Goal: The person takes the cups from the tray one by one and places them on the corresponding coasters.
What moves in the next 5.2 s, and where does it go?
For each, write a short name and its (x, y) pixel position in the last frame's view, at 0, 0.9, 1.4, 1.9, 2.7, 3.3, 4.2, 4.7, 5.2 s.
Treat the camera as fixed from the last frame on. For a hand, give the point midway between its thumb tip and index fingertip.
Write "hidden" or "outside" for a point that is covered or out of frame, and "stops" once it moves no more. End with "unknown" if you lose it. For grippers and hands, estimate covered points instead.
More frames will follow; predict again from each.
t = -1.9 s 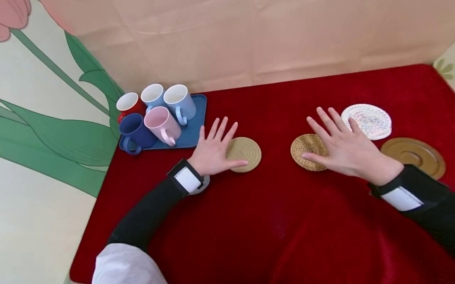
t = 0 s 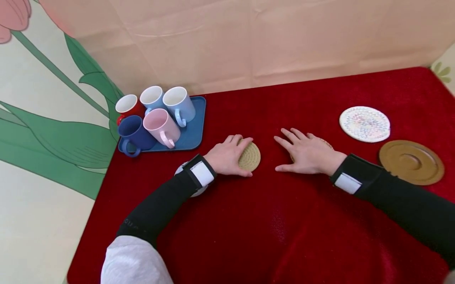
beige rope coaster: (243, 155) (241, 143) (238, 132) (237, 123) (236, 117) stops
left hand: (264, 156) (261, 142) (259, 131) (258, 120) (257, 113) (258, 114) (263, 165) stops

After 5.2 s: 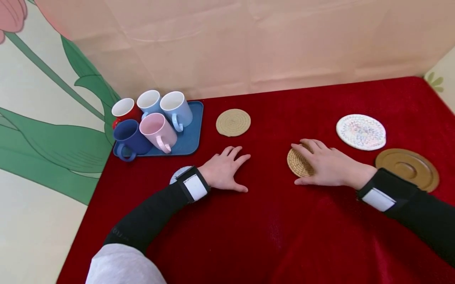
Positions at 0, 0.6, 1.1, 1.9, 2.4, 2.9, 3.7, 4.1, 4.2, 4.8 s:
woven rattan coaster: (307, 161) (307, 161) (305, 158) (293, 145) (285, 133) (281, 125) (279, 119) stops
right hand: (304, 163) (309, 164) (307, 161) (295, 147) (287, 134) (284, 125) (283, 118) (283, 117) (284, 117) (317, 117)

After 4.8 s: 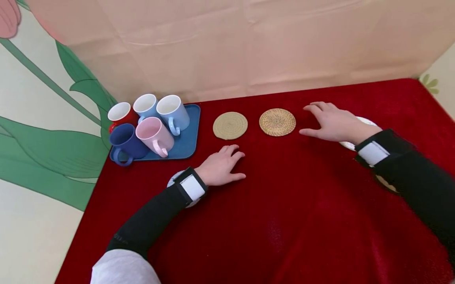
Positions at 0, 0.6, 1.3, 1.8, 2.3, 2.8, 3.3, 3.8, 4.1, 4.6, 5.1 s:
white speckled woven coaster: (358, 134) (359, 134) (358, 134) (358, 134) (358, 133) (355, 132) (348, 129) (341, 126) (338, 123) (337, 121) (336, 120)
right hand: (313, 119) (361, 131) (361, 132) (360, 132) (360, 131) (359, 130) (351, 127) (344, 124) (342, 122) (341, 119) (340, 118)

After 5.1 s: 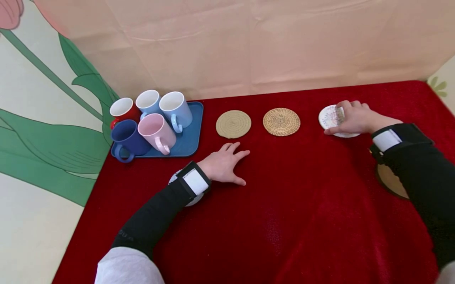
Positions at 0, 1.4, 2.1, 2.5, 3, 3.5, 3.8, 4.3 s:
light blue crocheted coaster: (186, 188) (186, 188) (186, 188) (186, 186) (189, 185) (195, 182) (198, 181) (203, 178)
left hand: (259, 166) (232, 171) (207, 188) (207, 188) (208, 186) (215, 182) (217, 181) (223, 179)
right hand: (345, 119) (331, 178) (330, 183) unknown

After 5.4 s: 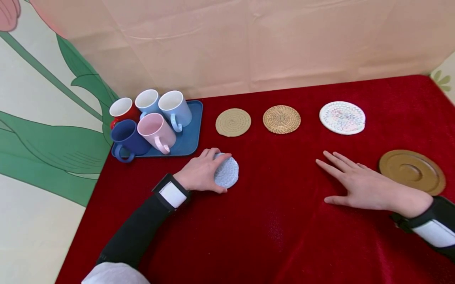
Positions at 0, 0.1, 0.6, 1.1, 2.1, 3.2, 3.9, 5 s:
light blue crocheted coaster: (220, 171) (222, 170) (227, 169) (232, 169) stops
left hand: (241, 172) (242, 172) (248, 171) (252, 171) (252, 171) (226, 178) (226, 178) unknown

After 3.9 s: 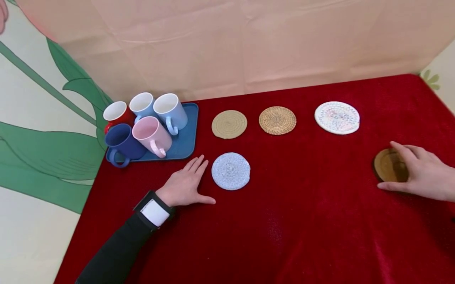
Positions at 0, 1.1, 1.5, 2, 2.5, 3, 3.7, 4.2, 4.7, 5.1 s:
brown wooden saucer coaster: (406, 169) (400, 166) (389, 163) (379, 162) (367, 160) (352, 161) (329, 160) (314, 160) (297, 163) (290, 164)
right hand: (399, 163) (394, 163) (382, 161) (373, 160) (361, 160) (347, 161) (323, 161) (309, 162) (293, 166) (287, 166)

